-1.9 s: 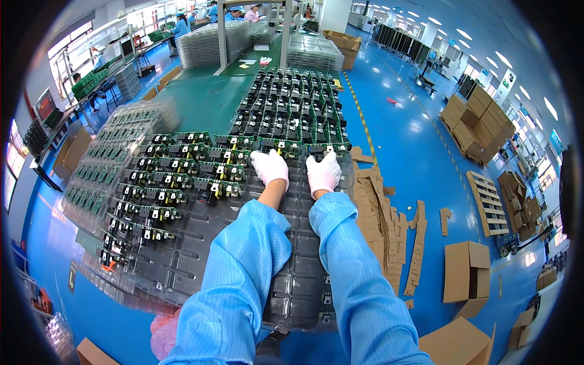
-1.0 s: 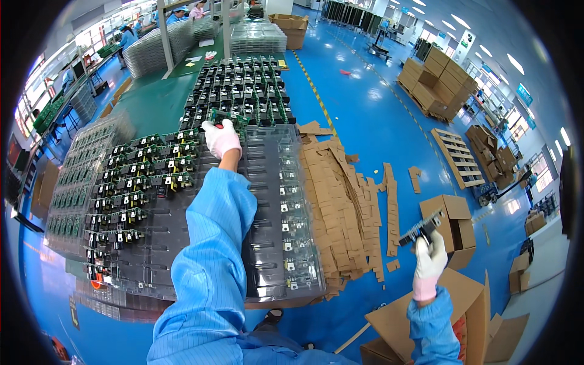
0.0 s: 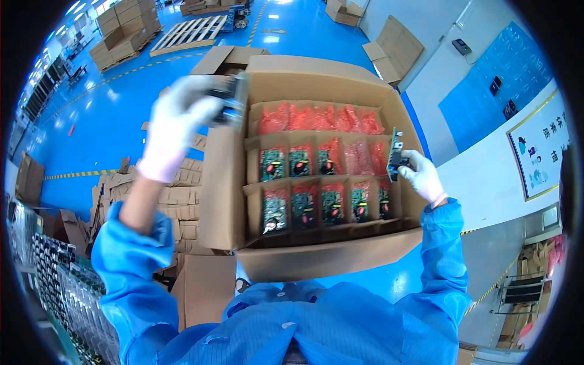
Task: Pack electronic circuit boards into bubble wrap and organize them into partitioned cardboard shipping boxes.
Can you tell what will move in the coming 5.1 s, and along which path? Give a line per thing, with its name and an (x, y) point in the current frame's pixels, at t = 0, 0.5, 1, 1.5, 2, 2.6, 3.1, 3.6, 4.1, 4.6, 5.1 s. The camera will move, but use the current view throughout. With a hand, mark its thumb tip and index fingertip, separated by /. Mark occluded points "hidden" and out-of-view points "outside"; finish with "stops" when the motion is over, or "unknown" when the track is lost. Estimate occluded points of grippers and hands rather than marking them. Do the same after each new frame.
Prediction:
green circuit board: (395, 155) (385, 148) (374, 154) hidden hidden hidden hidden hidden (372, 158) stops
green circuit board: (233, 100) (373, 139) (357, 146) hidden hidden hidden hidden hidden (348, 158) stops
green circuit board: (98, 361) (98, 361) (98, 361) (98, 361) (98, 361) (92, 351) (91, 362) (59, 287) (313, 93) (304, 101) (296, 127)
green circuit board: outside outside outside outside outside outside outside outside (121, 166) (265, 93) (270, 111)
left hand: (209, 105)/(212, 86) (358, 156)/(364, 152) (351, 170)/(353, 167) (353, 160)/(353, 155) (105, 349)/(103, 342) outside outside unknown
right hand: (404, 171)/(402, 156) (390, 161)/(385, 151) (376, 171)/(375, 167) (378, 154)/(374, 142) (112, 279)/(105, 274) (102, 364)/(100, 355) outside (70, 310)/(67, 287) (327, 109)/(326, 95) (305, 110)/(308, 106) (294, 123)/(297, 120)

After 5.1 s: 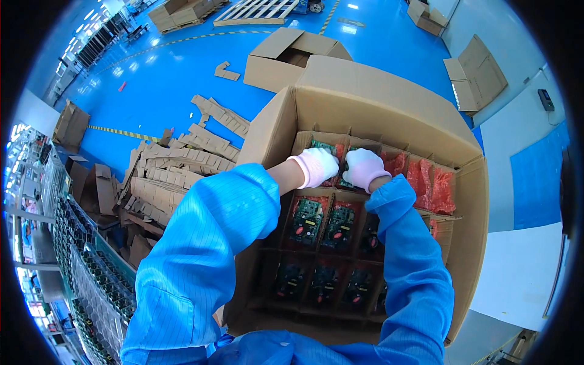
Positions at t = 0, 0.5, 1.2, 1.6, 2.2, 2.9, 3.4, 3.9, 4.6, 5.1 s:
green circuit board: (351, 175) (350, 163) hidden hidden hidden hidden hidden (355, 163) stops
green circuit board: (84, 325) (84, 325) (84, 325) (88, 325) (87, 319) (80, 321) (53, 309) (465, 246) (424, 178) (409, 185)
green circuit board: (107, 362) (107, 362) (107, 362) (110, 358) (108, 357) (105, 359) (87, 353) (101, 263) (399, 168) (389, 167)
left hand: (321, 172)/(325, 171) (318, 179)/(321, 177) (97, 345)/(94, 339) outside (113, 360)/(116, 364) (110, 364)/outside (92, 363)/(88, 359) (75, 274)/(77, 252) (389, 178)/(398, 178) (390, 190)/(392, 187)
right hand: (350, 173)/(355, 167) (347, 177)/(348, 167) (93, 305)/(91, 303) (95, 325)/(94, 318) (93, 326)/(94, 317) (81, 317)/(84, 316) (60, 309)/(60, 289) (462, 246)/(466, 211) (426, 191)/(425, 179) (404, 197)/(406, 190)

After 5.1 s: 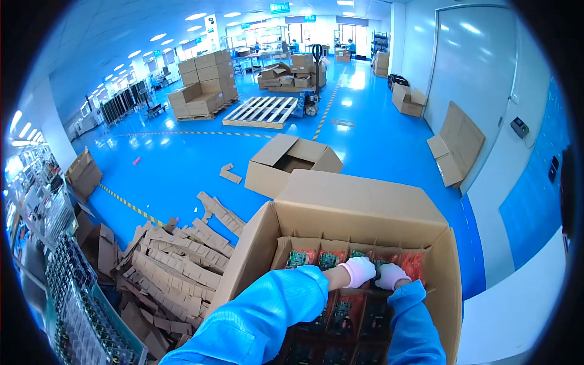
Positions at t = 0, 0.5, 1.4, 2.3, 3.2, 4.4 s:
green circuit board: (360, 258) (355, 268) hidden hidden hidden (354, 270)
green circuit board: (63, 332) (63, 332) (63, 332) (65, 325) (48, 300) (421, 255)
left hand: (363, 277)/(365, 275) (352, 275)/(356, 273) outside unknown
right hand: (379, 282)/(382, 276) (380, 280)/(385, 274) (70, 292)/(72, 288) (66, 332)/(69, 327) (50, 304)/(52, 295) (418, 268)/(420, 260)

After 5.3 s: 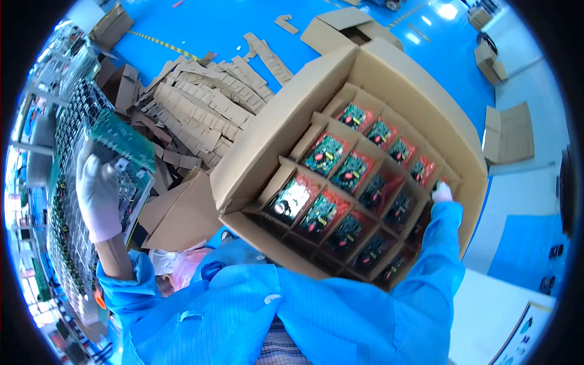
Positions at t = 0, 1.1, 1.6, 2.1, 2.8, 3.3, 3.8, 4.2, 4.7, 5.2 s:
green circuit board: (123, 141) (67, 232) (74, 221) (80, 220) stops
flat cardboard sheet: hidden (156, 238) (156, 238) (156, 238) (178, 226) (121, 275) (89, 287) (133, 338) (330, 235) (363, 227)
left hand: (91, 163)/(95, 140) (72, 239)/(69, 232) (72, 220)/(74, 217) (67, 233)/(68, 229) (166, 352)/(167, 349) (137, 271)/(139, 271) (161, 235)/(164, 230) (207, 313)/(206, 292) (123, 238)/(123, 225) (230, 217)/(235, 204)
right hand: (432, 192)/(433, 182) (242, 105)/(246, 88) (162, 154)/(163, 136) (160, 230)/(164, 221) (193, 215)/(193, 210) (125, 267)/(127, 262) (141, 299)/(156, 291) (212, 339)/(215, 325) (479, 268)/(482, 246) (455, 259)/(456, 264)

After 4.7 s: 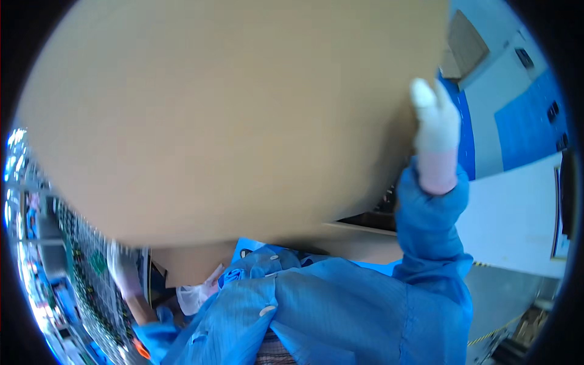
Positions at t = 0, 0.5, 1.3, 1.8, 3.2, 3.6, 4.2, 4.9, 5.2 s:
flat cardboard sheet: (242, 123) (300, 144) (299, 135) (316, 131) hidden hidden (268, 154) stops
cardboard grid divider: hidden hidden hidden hidden (197, 160) (187, 160) (159, 115) (156, 75) (237, 88)
left hand: (129, 236)/(128, 227) (206, 186)/(208, 177) (256, 177)/(252, 156) (204, 137)/(200, 128) (193, 154)/(186, 166) (179, 159)/(180, 159) (148, 111)/(149, 109) (142, 83)/(159, 65) (216, 79)/(245, 69)
right hand: (405, 86)/(407, 80) (443, 151)/(450, 158) (391, 132)/(398, 118) (362, 126)/(373, 116) unknown

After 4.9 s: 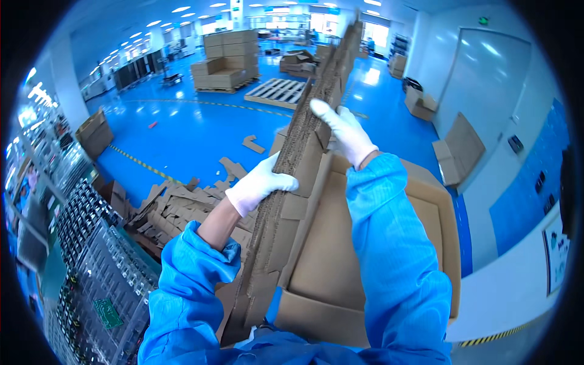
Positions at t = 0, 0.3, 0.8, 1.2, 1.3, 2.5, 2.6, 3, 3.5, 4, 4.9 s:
cardboard grid divider: (297, 173) (371, 217) (387, 244) (393, 250) (393, 250) (414, 224) (409, 225) (404, 231) (391, 238) (393, 245) (411, 236)
left hand: (296, 179)/(297, 164) (382, 214)/(378, 203) (362, 207)/(364, 213) (356, 180)/(353, 186) (358, 178)/(355, 183) (333, 217)/(333, 213) (338, 238)/(332, 232) (353, 272)/(333, 271) (365, 268)/(336, 272) (333, 287)/(314, 275) (362, 254)/(365, 246)
right hand: (322, 103)/(327, 107) (407, 163)/(399, 159) (450, 241)/(440, 240) (469, 286)/(461, 280) (469, 292)/(462, 287) (511, 176)/(502, 173) (498, 168)/(489, 165) (465, 160)/(456, 161) (443, 174)/(437, 173) (454, 224)/(448, 213) (469, 259)/(469, 257)

